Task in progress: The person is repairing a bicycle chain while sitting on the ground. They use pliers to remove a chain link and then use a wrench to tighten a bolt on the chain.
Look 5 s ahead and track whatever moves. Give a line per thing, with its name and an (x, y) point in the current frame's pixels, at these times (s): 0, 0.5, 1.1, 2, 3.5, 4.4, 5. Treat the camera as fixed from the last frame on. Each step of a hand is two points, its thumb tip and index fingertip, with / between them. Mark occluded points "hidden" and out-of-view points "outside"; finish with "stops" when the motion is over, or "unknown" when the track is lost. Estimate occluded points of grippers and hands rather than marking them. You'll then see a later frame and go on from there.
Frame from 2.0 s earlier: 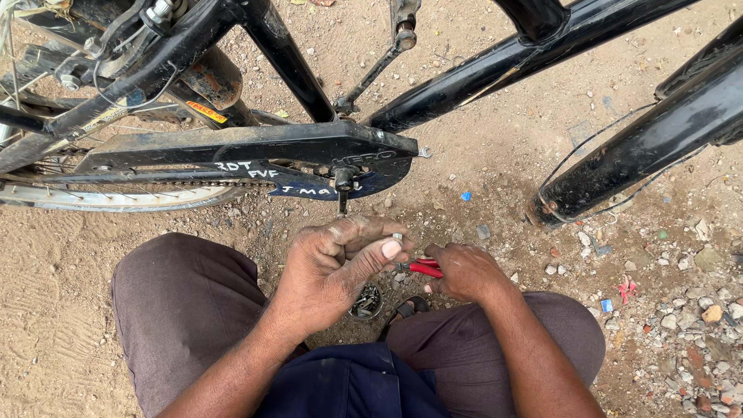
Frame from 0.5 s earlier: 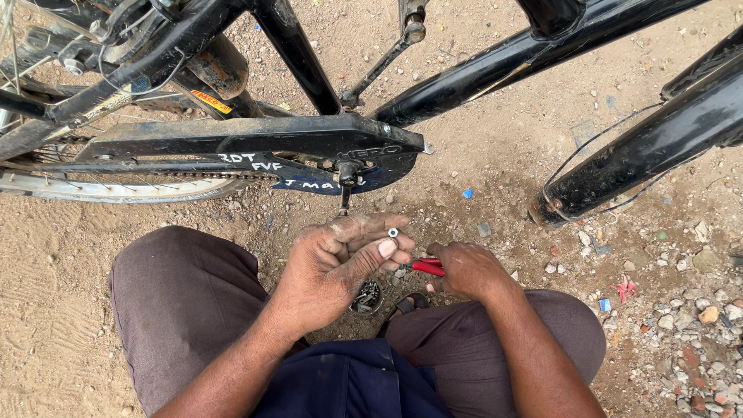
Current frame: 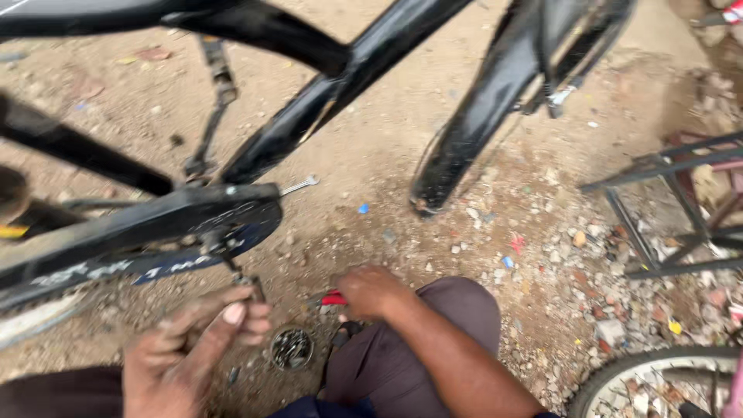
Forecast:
small silver nut: hidden hidden (237, 296) (269, 293) (269, 291) (276, 266) hidden
red-handled pliers: (331, 298) (323, 299) (325, 299) (338, 294) (339, 294) (350, 277) (347, 272)
left hand: (233, 313)/(243, 291) (227, 294)/(236, 289) (231, 301)/(243, 291) (265, 305)/(278, 286) (262, 299)/(279, 282) (274, 278)/(281, 259) (274, 277)/(281, 262)
right hand: (346, 316)/(345, 292) (346, 310)/(344, 300) (344, 313)/(346, 300) (346, 322)/(345, 291) (344, 321)/(346, 289) (352, 291)/(347, 266) (346, 281)/(340, 265)

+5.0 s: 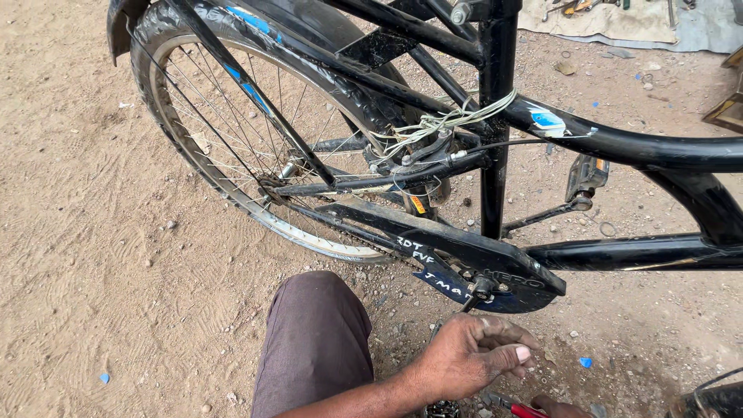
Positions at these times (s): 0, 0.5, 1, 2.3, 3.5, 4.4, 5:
red-handled pliers: (522, 410) (500, 380) (494, 375) (502, 378) stops
silver open-ended wrench: hidden hidden hidden outside (545, 372) (459, 339) (460, 316)
left hand: (527, 357)/(535, 350) (506, 373)/(513, 362) (484, 363)/(490, 356) (445, 365)/(439, 368) (439, 404)/(438, 389) (434, 336)/(448, 306) (378, 204)/(362, 174)
right hand: (523, 417)/(524, 397) (529, 413)/(538, 371) (548, 377)/(557, 361) outside (542, 376)/(531, 370) (472, 360)/(466, 362) (467, 315)/(465, 308)

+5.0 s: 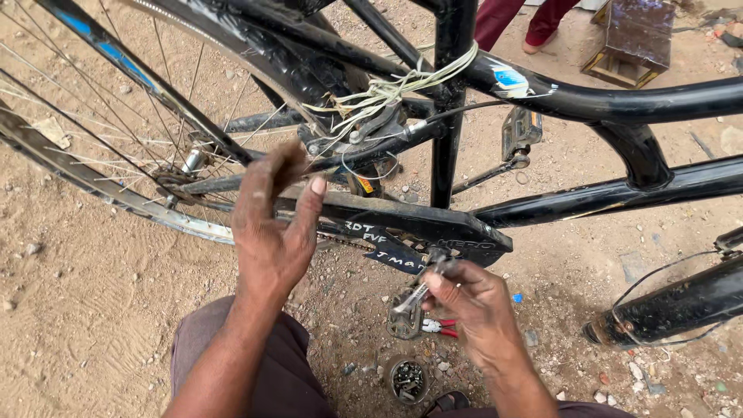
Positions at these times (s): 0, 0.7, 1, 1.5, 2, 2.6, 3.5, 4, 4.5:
silver open-ended wrench: (419, 290) (411, 180) (391, 186) (376, 182) (389, 155) (374, 172) (372, 172) (411, 169) (364, 164)
left hand: (322, 190)/(296, 156) (308, 157)/(294, 145) (306, 161)/(292, 141) (303, 159)/(281, 146) (304, 161)/(284, 148) (315, 159)/(293, 145) (310, 160)/(294, 141) (315, 163)/(301, 138) (305, 158)/(286, 142)
right hand: (427, 289)/(422, 281) (416, 197)/(401, 183) (383, 205)/(379, 180) (369, 202)/(372, 174) (385, 172)/(377, 164) (359, 192)/(385, 156) (362, 184)/(384, 151) (415, 177)/(402, 170) (346, 184)/(383, 150)

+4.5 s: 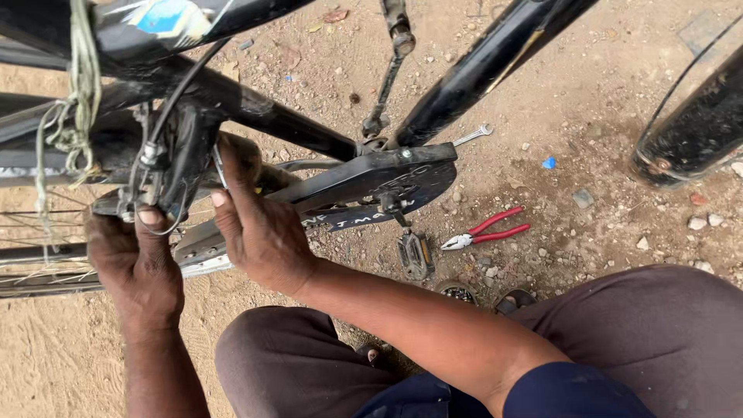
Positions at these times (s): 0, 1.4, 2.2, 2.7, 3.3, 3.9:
silver open-ended wrench: (219, 166) (224, 167) (242, 142) (255, 125) (621, 6) hidden
left hand: (148, 206)/(135, 194) (158, 203)/(146, 192) (167, 191)/(146, 171) (190, 176)/(158, 169) (142, 180)/(142, 188) (116, 185)/(178, 195)
right hand: (216, 199)/(228, 137) (213, 184)/(212, 127) (240, 141)/(234, 147) (259, 140)/(252, 149) outside outside

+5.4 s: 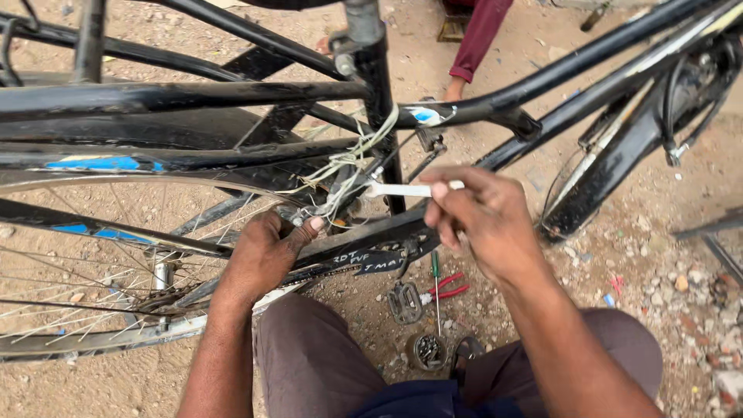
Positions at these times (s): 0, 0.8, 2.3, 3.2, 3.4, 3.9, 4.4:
silver open-ended wrench: (412, 189) (379, 159) (373, 163) (369, 163) (371, 160) (361, 164) (350, 203)
left hand: (319, 225)/(284, 251) (298, 231)/(279, 255) (304, 229)/(279, 253) (302, 222)/(275, 234) (306, 225)/(281, 232) (309, 223)/(282, 231) (304, 223)/(266, 218)
right hand: (436, 196)/(421, 187) (398, 157)/(380, 157) (386, 159)/(369, 161) (380, 167)/(362, 161) (383, 159)/(366, 159) (375, 170)/(358, 166) (347, 240)/(330, 214)

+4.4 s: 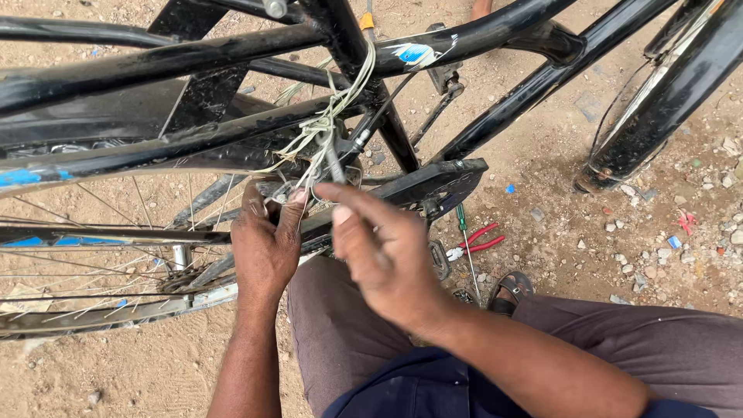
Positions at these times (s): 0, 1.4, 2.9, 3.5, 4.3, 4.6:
silver open-ended wrench: (338, 172) (420, 276) outside hidden hidden hidden
left hand: (302, 193)/(263, 191) (249, 143)/(249, 160) (150, 254)/(120, 259) (201, 239)/(176, 237) (195, 238)/(175, 237) (180, 238)/(162, 246)
right hand: (337, 215)/(317, 187) (426, 300)/(411, 285) (565, 8)/(547, 38) outside outside outside

